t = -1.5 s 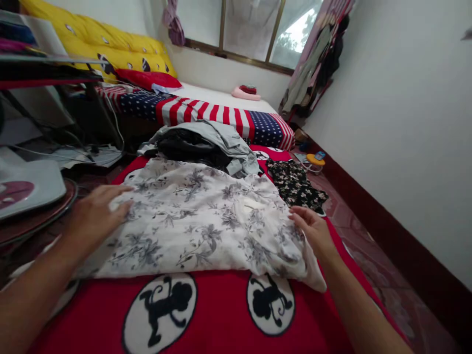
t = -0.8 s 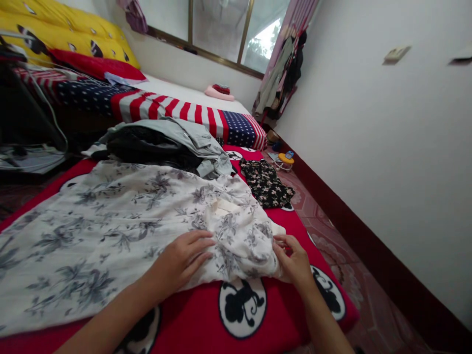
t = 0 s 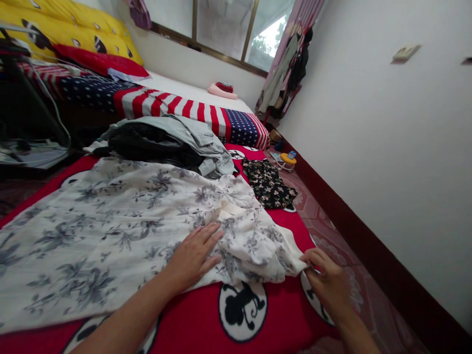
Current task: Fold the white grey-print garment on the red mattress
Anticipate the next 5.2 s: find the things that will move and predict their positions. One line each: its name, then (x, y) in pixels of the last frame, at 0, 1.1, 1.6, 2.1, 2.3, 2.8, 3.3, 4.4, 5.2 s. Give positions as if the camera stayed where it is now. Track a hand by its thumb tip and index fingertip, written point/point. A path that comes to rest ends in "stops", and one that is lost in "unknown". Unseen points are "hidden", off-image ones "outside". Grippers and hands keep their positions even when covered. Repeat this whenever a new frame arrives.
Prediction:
white garment with grey floral print: (147, 228) (140, 231) (140, 230) (141, 231) (141, 231) (140, 231) (144, 231) (169, 221) (162, 228)
left hand: (217, 256)/(223, 234) (213, 243)/(217, 242) (213, 246)/(221, 235) (215, 248)/(222, 233) (215, 248)/(222, 234) (214, 244)/(222, 230) (220, 252)/(223, 232) (189, 268)/(192, 237) (64, 240)/(65, 226)
right hand: (306, 267)/(298, 266) (237, 228)/(231, 223) (237, 229)/(234, 229) (243, 229)/(241, 222) (234, 230)/(235, 222) (236, 214)/(232, 207) (260, 242)/(263, 245) (233, 256)/(234, 248) (254, 252)/(264, 243)

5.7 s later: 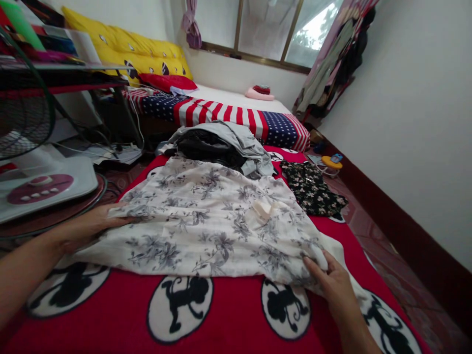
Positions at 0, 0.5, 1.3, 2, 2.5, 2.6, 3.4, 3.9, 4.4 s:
white garment with grey floral print: (210, 221) (206, 234) (217, 225) (213, 229) (198, 219) (191, 210) (189, 215) (194, 231) (197, 224)
left hand: (138, 213)/(143, 212) (133, 226)/(127, 222) (216, 262)/(224, 237) (159, 219)/(165, 216) (243, 244)/(250, 221) (243, 244)/(251, 222) (243, 241)/(247, 219) (237, 231)/(246, 224) (229, 232)/(237, 228)
right hand: (306, 257)/(306, 248) (309, 275)/(311, 265) (291, 233)/(290, 230) (261, 241)/(259, 233) (262, 244)/(261, 248) (270, 224)/(268, 228) (281, 202)/(278, 196) (263, 225)/(262, 223) (251, 216)/(249, 213)

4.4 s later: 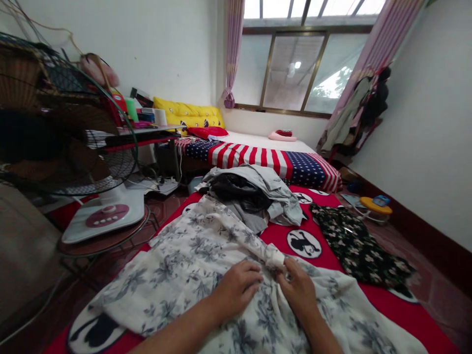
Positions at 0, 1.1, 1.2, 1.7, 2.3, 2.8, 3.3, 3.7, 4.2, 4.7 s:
white garment with grey floral print: (221, 270) (237, 293) (237, 294) (234, 289) (237, 301) (241, 309) (234, 306) (227, 295) (229, 292) (231, 304)
left hand: (255, 288)/(265, 284) (167, 328)/(179, 301) (155, 325)/(166, 300) (202, 248)/(214, 233) (216, 228)/(217, 228) (176, 269)/(181, 265) (214, 313)/(222, 289) (171, 270)/(173, 261) (174, 226)/(171, 222) (208, 249)/(210, 237)
right hand: (280, 271)/(277, 265) (279, 269)/(279, 264) (279, 269)/(279, 265) (279, 271)/(277, 267) (284, 266)/(282, 263) (302, 295)/(293, 285) (270, 330)/(264, 333) (261, 317)/(253, 309) stops

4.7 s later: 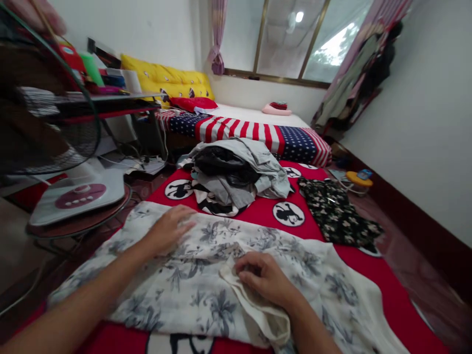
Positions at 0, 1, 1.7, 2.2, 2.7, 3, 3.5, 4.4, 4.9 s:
white garment with grey floral print: (214, 270) (213, 265) (210, 269) (205, 268) (206, 268) (203, 277) (206, 272) (239, 277) (289, 288)
left hand: (192, 223)/(195, 212) (255, 249)/(258, 236) (259, 266)/(262, 238) (247, 256)/(251, 239) (248, 257)/(251, 241) (224, 246)/(228, 233) (65, 266)/(79, 256) (98, 244)/(99, 231) (268, 242)/(275, 220)
right hand: (243, 277)/(235, 273) (333, 251)/(327, 248) (300, 261)/(299, 253) (388, 303)/(384, 295) (339, 327)/(334, 324) (232, 303)/(226, 297) (97, 347)/(94, 291) (137, 227)/(134, 217) (308, 262)/(314, 251)

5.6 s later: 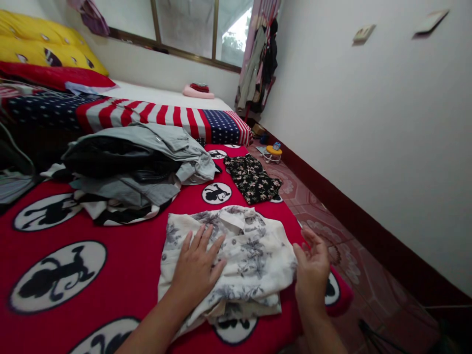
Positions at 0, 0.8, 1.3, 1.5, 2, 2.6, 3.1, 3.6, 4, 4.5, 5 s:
white garment with grey floral print: (230, 264) (228, 263) (226, 263) (228, 262) (229, 262) (230, 261) (232, 260) (222, 265) (225, 262) (222, 263) (246, 258)
left hand: (222, 258)/(225, 237) (222, 260)/(225, 237) (219, 258)/(225, 239) (219, 259)/(225, 240) (211, 250)/(216, 237) (212, 251)/(217, 240) (211, 249)/(214, 233) (206, 252)/(204, 229) (195, 331)/(187, 340) (183, 267)/(190, 246) (197, 241)/(204, 238)
right hand: (294, 242)/(303, 232) (279, 223)/(283, 220) (245, 249)/(234, 238) (249, 255)/(246, 248) (267, 221)/(266, 221) (261, 211)/(267, 218) (269, 203)/(270, 205) (229, 253)/(223, 230) (263, 238)/(263, 231) (200, 262)/(203, 247) (230, 241)/(230, 237)

